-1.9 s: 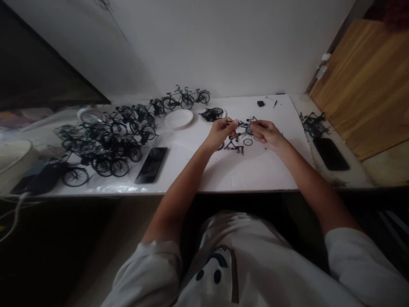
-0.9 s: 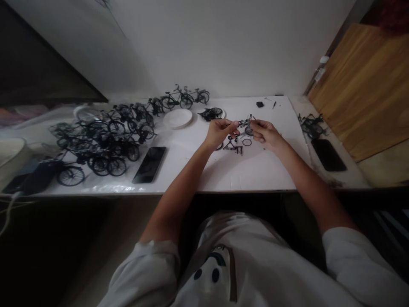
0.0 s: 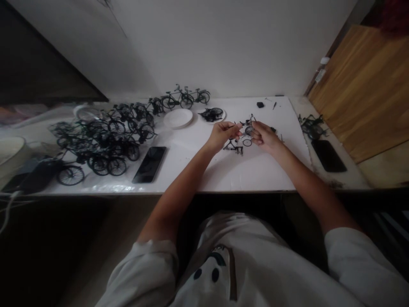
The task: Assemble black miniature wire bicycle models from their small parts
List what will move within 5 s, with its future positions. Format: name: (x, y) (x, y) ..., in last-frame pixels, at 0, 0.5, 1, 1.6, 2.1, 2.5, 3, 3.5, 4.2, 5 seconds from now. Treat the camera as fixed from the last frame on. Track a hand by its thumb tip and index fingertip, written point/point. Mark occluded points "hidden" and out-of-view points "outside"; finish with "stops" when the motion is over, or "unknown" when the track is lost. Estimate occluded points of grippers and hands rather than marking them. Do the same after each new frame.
left hand: (243, 124)/(239, 130) (243, 126)/(240, 132) (245, 123)/(240, 130) (246, 128)/(240, 120) (243, 126)/(242, 122) stops
right hand: (251, 122)/(258, 129) (251, 124)/(258, 131) (253, 121)/(258, 128) (249, 123)/(247, 127) stops

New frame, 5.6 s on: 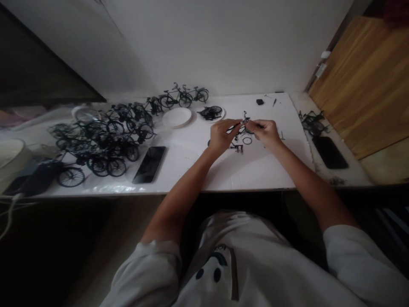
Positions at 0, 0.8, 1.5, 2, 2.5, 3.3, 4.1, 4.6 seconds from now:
left hand: (242, 125)/(243, 122) (242, 121)/(239, 121) (231, 115)/(233, 113) (244, 134)/(245, 114) (245, 134)/(246, 119) (247, 138)/(249, 125) (248, 139)/(250, 124) (245, 138)/(249, 119)
right hand: (245, 123)/(246, 126) (248, 120)/(249, 118) (255, 114)/(256, 121) (253, 119)/(257, 125) (251, 121)/(256, 127) unknown

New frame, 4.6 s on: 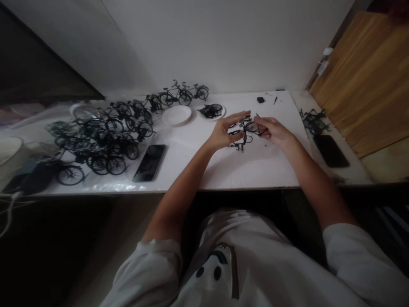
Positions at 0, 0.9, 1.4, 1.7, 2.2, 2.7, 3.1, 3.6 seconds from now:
small thin black screwdriver: hidden (266, 116) (264, 116) (261, 121) stops
left hand: (246, 137)/(250, 117) (239, 114)/(239, 126) (236, 109)/(240, 127) (239, 114)/(236, 127) (238, 113)/(235, 123) (237, 116)/(235, 124) stops
right hand: (253, 118)/(257, 126) (254, 114)/(258, 119) (250, 117)/(255, 119) (246, 120)/(252, 123) stops

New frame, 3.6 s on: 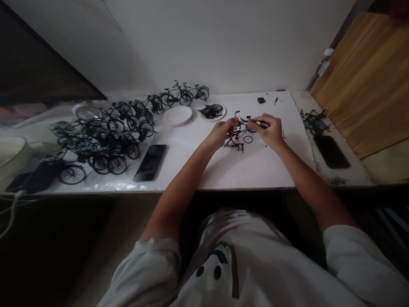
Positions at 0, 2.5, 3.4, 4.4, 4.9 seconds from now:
partly assembled black miniature bicycle: (243, 124) (246, 125) (241, 110) (245, 121) (232, 112)
small thin black screwdriver: (259, 123) (264, 120) (255, 104) (253, 110) (255, 114)
right hand: (245, 123)/(250, 123) (250, 120)/(252, 123) (245, 104)/(247, 109) (251, 112)/(250, 115) (251, 115)/(248, 115)

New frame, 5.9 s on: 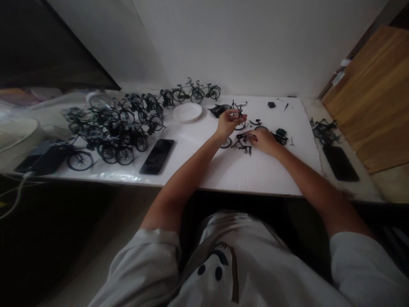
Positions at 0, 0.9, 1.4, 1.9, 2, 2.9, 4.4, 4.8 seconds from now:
right hand: (248, 138)/(243, 134) (250, 141)/(246, 138) (242, 143)/(244, 142) (245, 145)/(247, 144) (245, 144)/(247, 144) (265, 129)/(263, 124) (259, 128)/(259, 125) (258, 128)/(259, 127)

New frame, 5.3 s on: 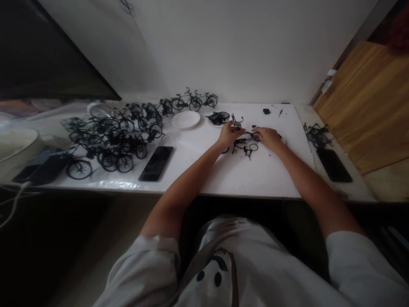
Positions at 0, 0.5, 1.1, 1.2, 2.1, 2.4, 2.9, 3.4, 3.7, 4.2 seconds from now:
left hand: (246, 131)/(239, 127) (246, 130)/(238, 124) (239, 126)/(233, 117) (240, 126)/(233, 117) (242, 131)/(237, 120) (244, 131)/(238, 119) (245, 131)/(240, 121) (249, 133)/(247, 127) stops
right hand: (255, 134)/(252, 131) (253, 136)/(250, 134) (252, 131)/(249, 128) (251, 130)/(249, 128) (252, 132)/(247, 128) (253, 131)/(248, 127) (251, 132)/(247, 129) (249, 132)/(247, 129) (250, 129)/(249, 129) (249, 128)/(250, 130)

